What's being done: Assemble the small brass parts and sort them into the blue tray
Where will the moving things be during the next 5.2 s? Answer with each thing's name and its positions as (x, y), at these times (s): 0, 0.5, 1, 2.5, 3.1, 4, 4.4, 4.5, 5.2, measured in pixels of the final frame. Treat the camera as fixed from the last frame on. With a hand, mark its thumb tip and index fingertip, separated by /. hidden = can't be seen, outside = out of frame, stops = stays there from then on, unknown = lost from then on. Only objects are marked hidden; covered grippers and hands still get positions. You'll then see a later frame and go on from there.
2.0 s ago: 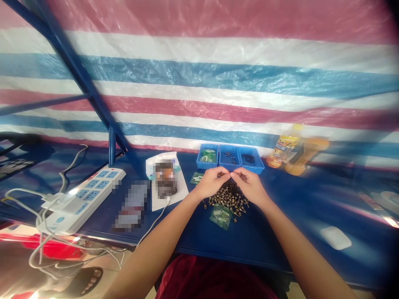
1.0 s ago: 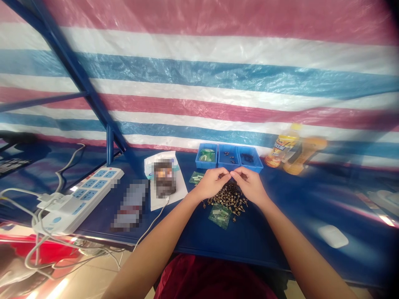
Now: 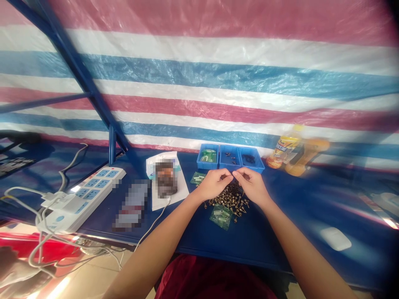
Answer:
right hand: (234, 173)/(235, 179) (238, 170)/(239, 176) (235, 172)/(237, 178) (235, 171)/(237, 178) (234, 172)/(235, 179) (234, 172)/(231, 176) (233, 174)/(230, 173) (233, 175)/(231, 174) (237, 169)/(237, 171)

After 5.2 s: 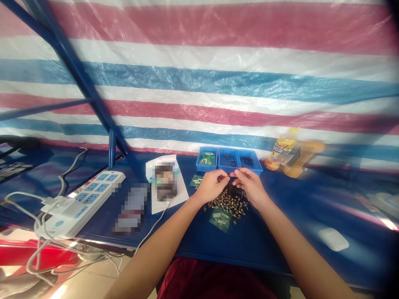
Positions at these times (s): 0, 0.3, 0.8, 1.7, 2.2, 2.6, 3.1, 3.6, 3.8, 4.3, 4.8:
small brass part: (230, 175) (235, 173) (243, 168) hidden hidden hidden hidden hidden hidden hidden hidden
left hand: (229, 178)/(229, 182) (227, 175)/(227, 179) (225, 173)/(225, 177) (228, 182)/(225, 185) (232, 182)/(227, 184) (230, 176)/(226, 181) (231, 178)/(230, 175) (229, 179)/(230, 180) (229, 180)/(231, 180) (224, 175)/(227, 173) (224, 175)/(227, 176)
right hand: (236, 172)/(236, 174) (236, 173)/(236, 172) (246, 164)/(248, 178) (229, 179)/(228, 182) (232, 176)/(236, 185) (241, 168)/(243, 180) (233, 176)/(231, 178) (231, 178)/(228, 177) (231, 179)/(227, 179) (230, 179)/(233, 179) (236, 173)/(237, 178)

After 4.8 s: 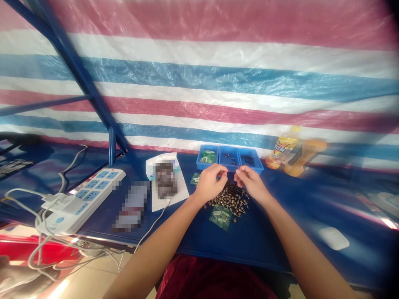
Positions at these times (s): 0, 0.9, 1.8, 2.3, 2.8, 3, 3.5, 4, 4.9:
left hand: (225, 174)/(229, 175) (230, 176)/(231, 176) (188, 183)/(178, 172) (178, 184)/(169, 175) (180, 187)/(170, 177) (181, 188)/(171, 177) (179, 187)/(170, 177) (148, 206)/(157, 199) (195, 176)/(203, 170)
right hand: (237, 172)/(238, 177) (232, 178)/(233, 179) (256, 162)/(258, 166) (252, 165)/(252, 169) (250, 165)/(251, 169) (250, 166)/(251, 170) (250, 166)/(250, 170) (248, 166)/(248, 170) (236, 182)/(231, 181)

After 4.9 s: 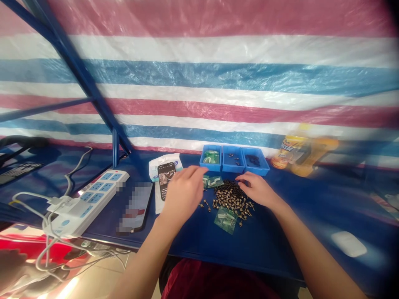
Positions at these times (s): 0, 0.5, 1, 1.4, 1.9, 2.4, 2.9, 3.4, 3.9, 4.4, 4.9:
left hand: (198, 178)/(207, 171) (230, 177)/(235, 176) (231, 180)/(235, 177) (233, 183)/(241, 177) (233, 176)/(236, 177) (235, 176)/(237, 175) (234, 174)/(234, 164) (228, 168)/(230, 171) (223, 174)/(227, 174) stops
right hand: (240, 182)/(235, 181) (234, 184)/(230, 185) (236, 182)/(234, 182) (235, 178)/(237, 181) (238, 175)/(234, 172) (239, 172)/(239, 180) (245, 171)/(243, 174) (258, 162)/(255, 169) (239, 194)/(235, 195) (230, 195)/(228, 198) (234, 193)/(234, 195)

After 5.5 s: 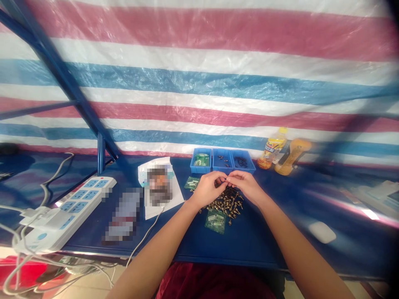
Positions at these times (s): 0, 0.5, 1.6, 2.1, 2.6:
left hand: (227, 184)/(229, 181) (227, 183)/(225, 184) (213, 167)/(214, 174) (215, 171)/(215, 175) (215, 171)/(215, 177)
right hand: (227, 180)/(227, 179) (226, 181)/(225, 179) (231, 173)/(231, 179) (249, 164)/(255, 161) (258, 156)/(274, 152)

